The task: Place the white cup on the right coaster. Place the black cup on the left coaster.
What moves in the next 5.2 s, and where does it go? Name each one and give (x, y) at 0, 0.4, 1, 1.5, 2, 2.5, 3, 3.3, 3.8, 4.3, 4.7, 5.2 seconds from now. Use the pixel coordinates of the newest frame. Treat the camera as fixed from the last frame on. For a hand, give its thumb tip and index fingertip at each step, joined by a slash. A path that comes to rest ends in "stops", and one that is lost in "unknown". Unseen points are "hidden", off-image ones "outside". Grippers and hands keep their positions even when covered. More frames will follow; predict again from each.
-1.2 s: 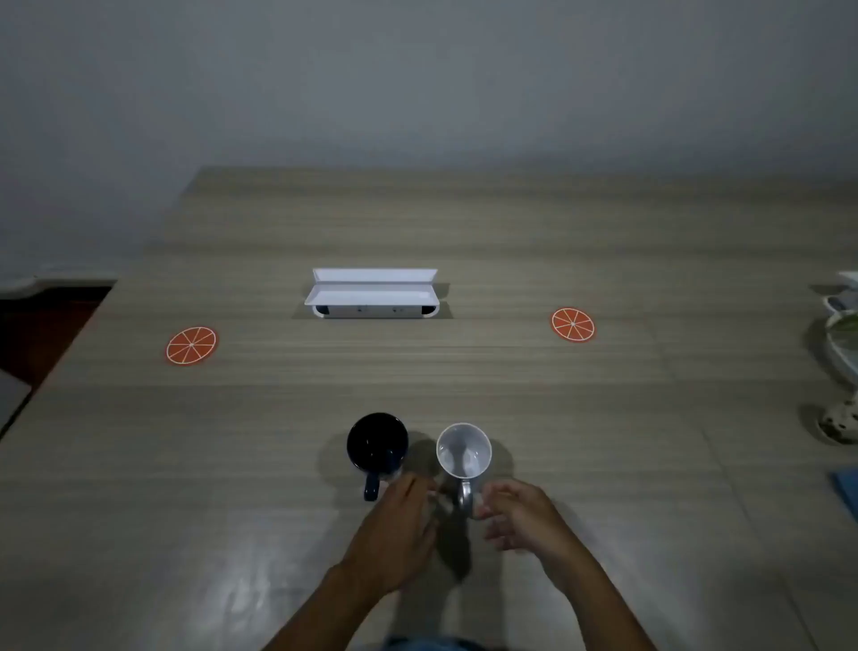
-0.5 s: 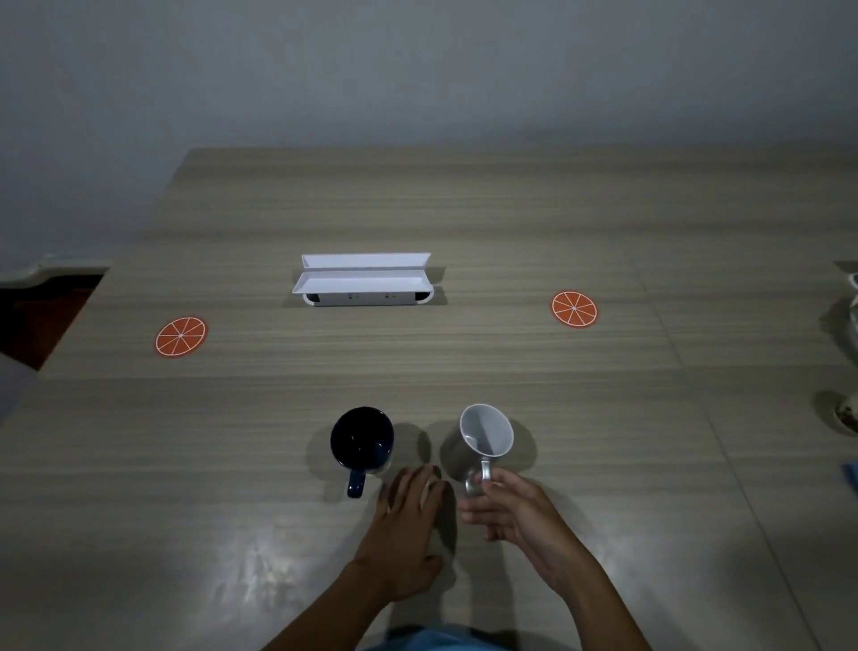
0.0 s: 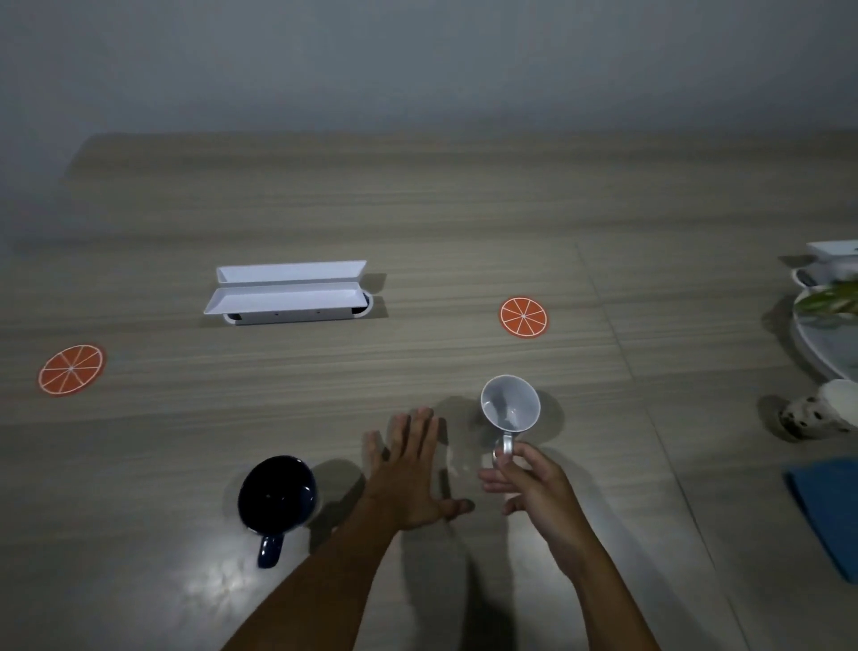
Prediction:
white cup: (509, 407) (540, 345) (519, 306) (530, 291) (534, 293) stops
black cup: (279, 497) (279, 497) (279, 497) (279, 497) (279, 497) (279, 497) (279, 497) (279, 497) (280, 497) (288, 493) (303, 488) (218, 489)
left hand: (473, 500)/(432, 413) (485, 440)/(443, 395) (479, 440)/(442, 397) (477, 442)/(443, 399) (476, 442)/(443, 399) (475, 438)/(442, 397) (404, 559)/(396, 504) (331, 625)/(336, 573) (260, 567)/(269, 562) (299, 547)/(320, 538) (294, 538)/(314, 543) (204, 529)/(213, 561)
right hand: (498, 455)/(492, 454) (530, 384)/(524, 382) (535, 332)/(531, 336) (537, 316)/(538, 318) (541, 316)/(536, 322) (528, 356)/(542, 341) (451, 523)/(442, 504) (366, 607)/(388, 541) (358, 615)/(386, 539) (347, 588)/(381, 538) (352, 587)/(385, 536) (281, 578)/(320, 503)

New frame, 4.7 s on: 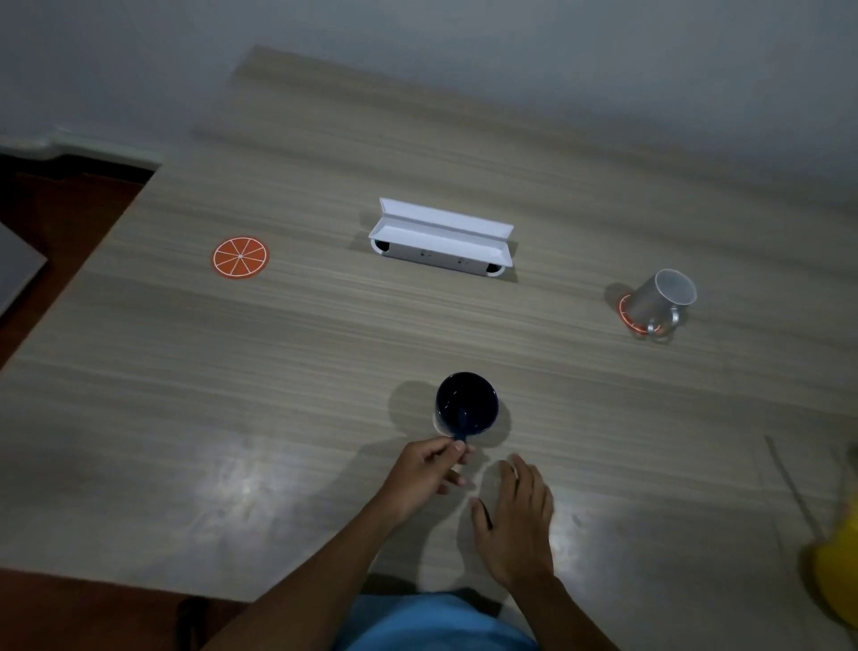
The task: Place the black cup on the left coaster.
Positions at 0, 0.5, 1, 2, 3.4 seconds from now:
black cup: (466, 405) (408, 385) (237, 303) (214, 214) (219, 224)
left hand: (458, 443)/(474, 452) (389, 415)/(400, 442) (215, 326)/(231, 347) (211, 250)/(221, 265) (278, 373)/(279, 366)
right hand: (476, 501)/(503, 469) (432, 474)/(462, 425) (279, 407)/(309, 355) (289, 406)/(315, 359) (324, 403)/(331, 364)

